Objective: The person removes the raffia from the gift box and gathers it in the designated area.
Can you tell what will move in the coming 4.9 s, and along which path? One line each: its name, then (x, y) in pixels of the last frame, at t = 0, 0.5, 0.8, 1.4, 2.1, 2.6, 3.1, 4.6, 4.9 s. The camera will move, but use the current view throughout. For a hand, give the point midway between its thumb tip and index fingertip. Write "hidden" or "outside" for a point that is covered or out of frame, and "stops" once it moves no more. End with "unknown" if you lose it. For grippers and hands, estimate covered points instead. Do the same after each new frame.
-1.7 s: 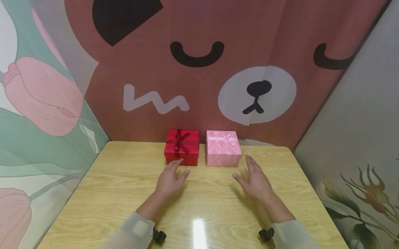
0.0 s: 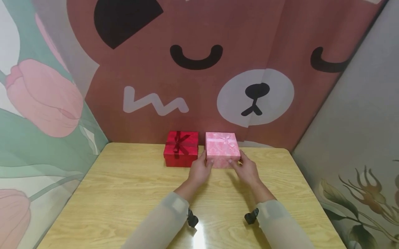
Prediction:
pink gift box lid with ribbon: (222, 145) (222, 145) (223, 145) (222, 147) (221, 152) (219, 155) (219, 159) (215, 175) (212, 176)
pink gift box base: (222, 162) (222, 162) (222, 163) (222, 166) (220, 171) (218, 174) (218, 179) (214, 197) (211, 198)
left hand: (210, 155) (210, 154) (210, 154) (209, 157) (207, 161) (205, 166) (204, 170) (199, 190) (196, 190)
right hand: (236, 155) (237, 154) (238, 155) (238, 157) (235, 162) (234, 166) (234, 171) (233, 190) (230, 191)

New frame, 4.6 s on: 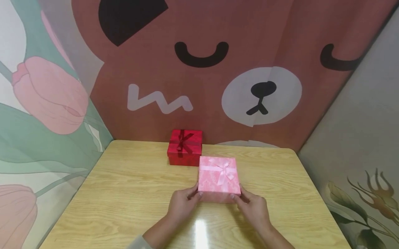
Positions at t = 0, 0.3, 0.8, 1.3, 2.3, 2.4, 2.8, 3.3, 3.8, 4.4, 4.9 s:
pink gift box lid with ribbon: (219, 175) (216, 176) (210, 174) (208, 174) (209, 167) (209, 167) (208, 161) (207, 160) (206, 163) (200, 167) (195, 169)
pink gift box base: (218, 197) (214, 198) (209, 197) (207, 197) (209, 193) stops
left hand: (203, 189) (199, 190) (193, 189) (191, 188) (191, 180) (191, 179) (190, 175) (188, 174) (186, 173) (180, 169) (176, 173)
right hand: (237, 190) (233, 191) (227, 189) (225, 188) (228, 183) (228, 182) (228, 177) (228, 174) (227, 175) (223, 178) (214, 181)

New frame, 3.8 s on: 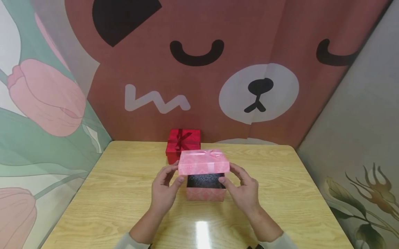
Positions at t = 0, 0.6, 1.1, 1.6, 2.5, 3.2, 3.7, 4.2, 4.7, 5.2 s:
pink gift box lid with ribbon: (204, 162) (198, 166) (193, 168) (184, 167) (163, 169) (149, 169) (146, 169) (145, 170) (145, 172) (147, 172)
left hand: (184, 172) (178, 168) (173, 172) (166, 177) (145, 179) (132, 178) (129, 179) (129, 178) (130, 178) (133, 177)
right hand: (225, 173) (221, 176) (212, 179) (203, 177) (180, 175) (166, 175) (161, 174) (158, 175) unknown

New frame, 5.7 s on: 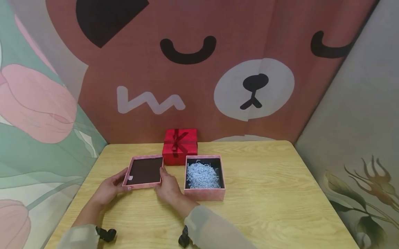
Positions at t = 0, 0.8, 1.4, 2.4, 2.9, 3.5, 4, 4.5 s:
pink gift box lid with ribbon: (145, 172) (148, 163) stops
left hand: (132, 178) (133, 172) (129, 172) (137, 167) (148, 167) (159, 169) (172, 172) (185, 175)
right hand: (160, 176) (164, 171) (164, 171) (161, 168) (171, 164) (186, 167) (193, 167) (194, 168)

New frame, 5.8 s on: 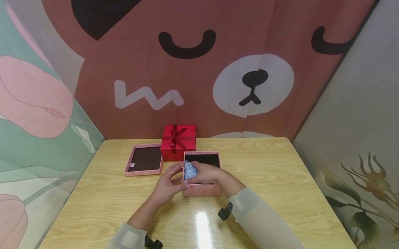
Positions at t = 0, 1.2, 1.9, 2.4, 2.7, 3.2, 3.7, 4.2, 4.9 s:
bunch of light blue raffia: (191, 171) (192, 172) (199, 169) (207, 163) (214, 158) (232, 154) (246, 156) (256, 161) (257, 165)
right hand: (189, 172) (190, 169) (197, 158) (205, 151) (211, 148) (230, 142) (246, 144) (258, 149) (259, 156)

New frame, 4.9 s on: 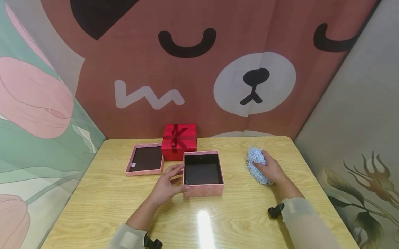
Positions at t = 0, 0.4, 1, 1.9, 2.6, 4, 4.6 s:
pink gift box base: (203, 174) (203, 174) (203, 174) (203, 174) (203, 174) (210, 174) (214, 172)
left hand: (189, 176) (189, 176) (189, 176) (189, 176) (189, 175) (196, 175) (201, 173)
right hand: (260, 156) (261, 154) (261, 152) (250, 151) (225, 169) (225, 173) (230, 172)

